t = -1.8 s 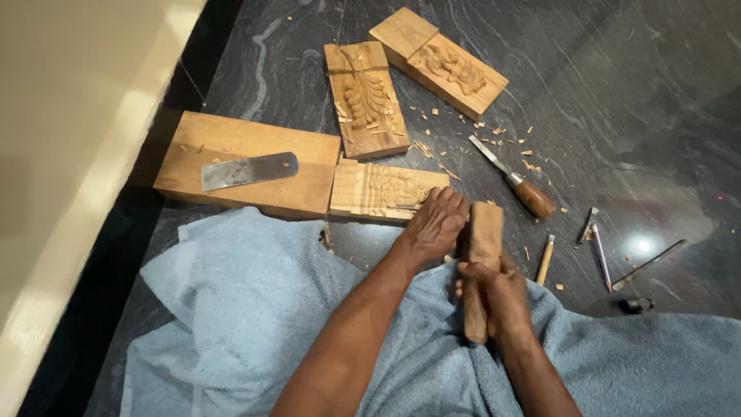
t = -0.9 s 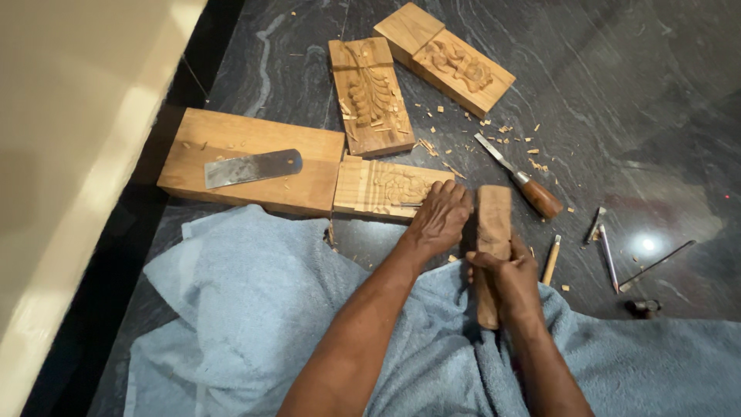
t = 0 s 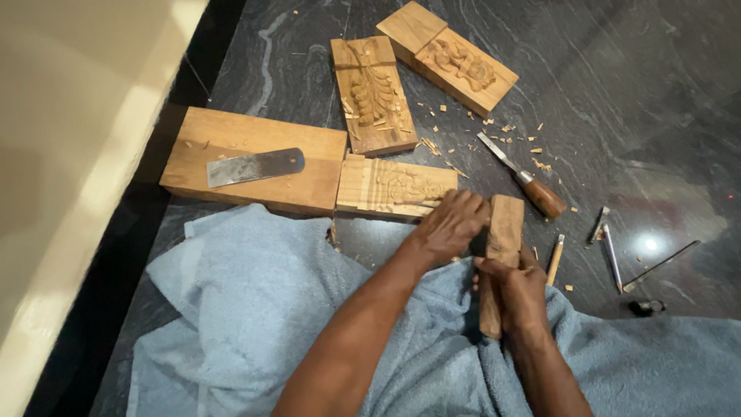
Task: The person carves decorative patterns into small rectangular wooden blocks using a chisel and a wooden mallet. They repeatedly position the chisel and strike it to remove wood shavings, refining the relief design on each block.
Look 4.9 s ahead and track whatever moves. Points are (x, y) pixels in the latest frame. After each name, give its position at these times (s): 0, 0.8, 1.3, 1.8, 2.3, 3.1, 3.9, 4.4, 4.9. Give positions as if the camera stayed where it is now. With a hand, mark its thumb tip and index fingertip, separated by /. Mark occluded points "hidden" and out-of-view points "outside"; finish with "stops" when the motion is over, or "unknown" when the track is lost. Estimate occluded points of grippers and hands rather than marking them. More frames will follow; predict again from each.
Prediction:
pale carved wooden block with ridged band: (397, 189) (397, 189) (397, 189) (397, 189) (397, 189) (395, 210) (407, 217) (409, 212) (405, 231)
small thin chisel: (431, 203) (421, 210) (419, 207) (434, 208) (441, 207) (450, 205) (487, 229) (451, 229) (440, 232)
left hand: (468, 222)/(480, 214) (460, 228)/(467, 221) (455, 229)/(465, 222) (472, 258)/(477, 243) (506, 289)/(524, 272) (404, 229)/(393, 227) (438, 245)/(413, 220) (452, 252)/(393, 214) (395, 168)/(363, 150)
right hand: (481, 261)/(489, 243) (476, 271)/(487, 246) (474, 273)/(484, 249) (474, 270)/(482, 249) (543, 214)/(522, 200) (421, 239)/(434, 212) (492, 237)/(482, 231) (459, 246)/(455, 225) (451, 256)/(443, 229)

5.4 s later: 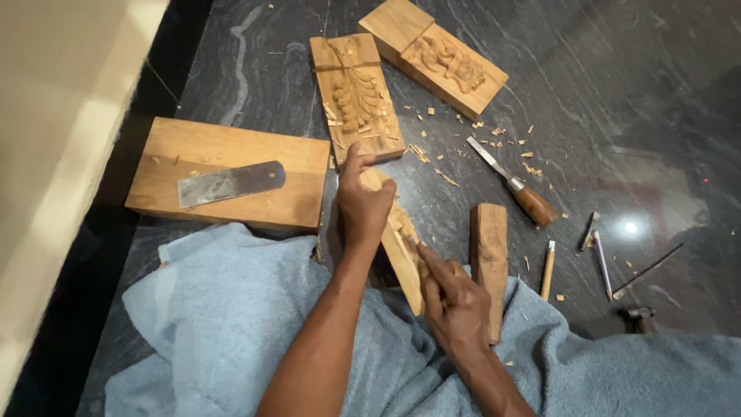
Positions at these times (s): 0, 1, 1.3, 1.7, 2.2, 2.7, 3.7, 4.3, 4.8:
left hand: (391, 183)/(357, 145) (386, 182)/(379, 171) (386, 182)/(379, 173) (387, 185)/(379, 174) (380, 182)/(375, 172) stops
right hand: (428, 273)/(423, 247) (419, 276)/(412, 251) (417, 280)/(410, 250) (433, 271)/(420, 243) (423, 275)/(413, 247) (417, 270)/(411, 246) (436, 265)/(430, 241) (419, 277)/(407, 251) (413, 267)/(405, 251)

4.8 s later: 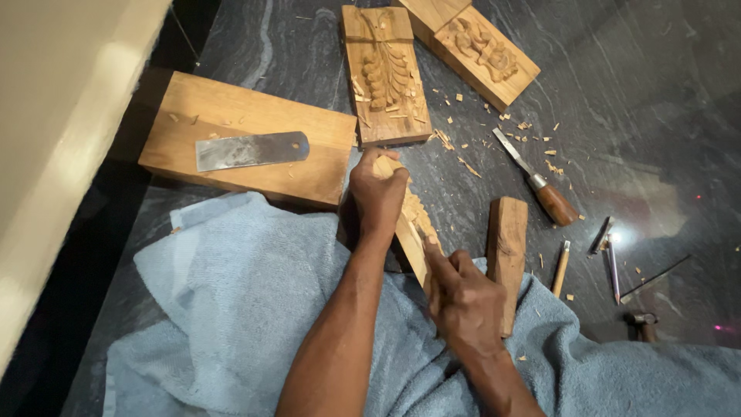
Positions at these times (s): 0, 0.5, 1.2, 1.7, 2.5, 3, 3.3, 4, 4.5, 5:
small thin chisel: (427, 244) (427, 242) (427, 244) (426, 242) (429, 242) (423, 245) (423, 246) (444, 248) (418, 243) (480, 241)
left hand: (399, 170)/(396, 159) (399, 173)/(394, 161) (395, 173)/(389, 162) (397, 173)/(390, 161) (394, 172)/(387, 160) (392, 173)/(386, 161) (393, 173)/(386, 161) (389, 175)/(382, 164) stops
right hand: (435, 261)/(429, 245) (443, 260)/(442, 232) (440, 270)/(430, 244) (438, 267)/(428, 241) (446, 271)/(439, 247) (434, 280)/(426, 248) (430, 290)/(425, 246) (451, 254)/(445, 236) (425, 282)/(419, 246) (485, 255)/(475, 236)

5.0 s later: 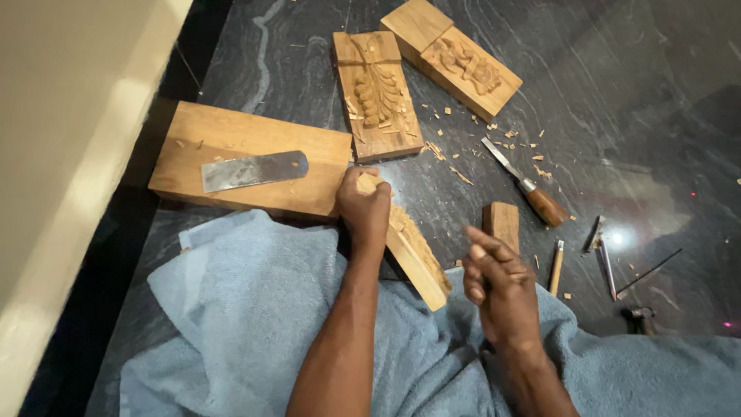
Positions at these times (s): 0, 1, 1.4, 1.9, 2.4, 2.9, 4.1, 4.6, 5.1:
pale carved wooden block with ridged band: (405, 243) (494, 231) (461, 230) (432, 225) (428, 239) (410, 195) (416, 196) (423, 194) (422, 199)
small thin chisel: (474, 241) (604, 174) (518, 146) (485, 251) (489, 270) (456, 239) (435, 224) (431, 226) (441, 234)
left hand: (380, 186)/(373, 174) (434, 264)/(372, 216) (497, 271)/(426, 186) (413, 196)/(390, 185) (408, 152)/(410, 169) (402, 104)/(399, 122) (413, 105)/(408, 128) (424, 103)/(417, 127) (422, 106)/(414, 130)
right hand: (479, 255)/(468, 237) (568, 186)/(564, 182) (497, 166)/(501, 165) (458, 281)/(462, 265) (484, 282)/(482, 269) (463, 265)/(466, 237) (443, 247)/(437, 224) (436, 254)/(433, 227) (453, 263)/(448, 234)

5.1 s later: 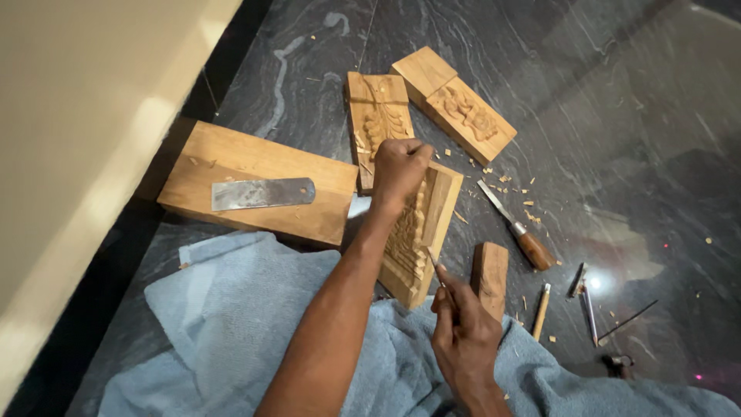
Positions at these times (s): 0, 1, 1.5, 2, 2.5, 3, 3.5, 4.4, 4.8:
right hand: (447, 296)/(444, 267) (433, 299)/(433, 268) (433, 289)/(430, 263) (450, 292)/(451, 271) (440, 294)/(437, 268) (436, 295)/(435, 268) (435, 291)/(435, 266) (444, 303)/(441, 274) (445, 300)/(440, 276)

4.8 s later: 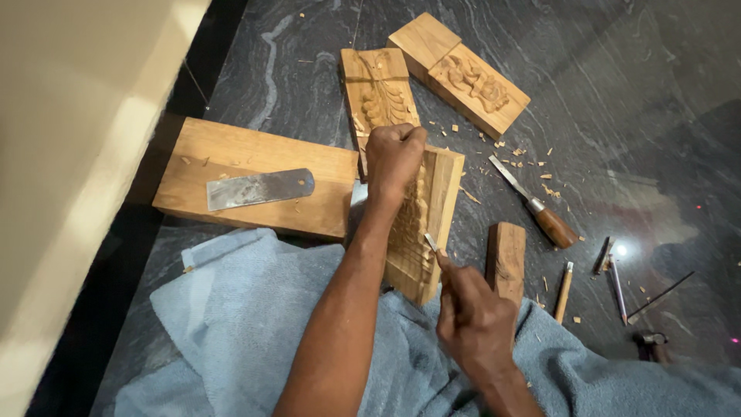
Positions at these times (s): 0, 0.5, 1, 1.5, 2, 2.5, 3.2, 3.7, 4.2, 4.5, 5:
small thin chisel: (438, 254) (436, 250) (434, 250) (435, 252) (436, 254) (435, 251) (439, 249) (437, 255) (432, 260) (453, 255) (441, 254)

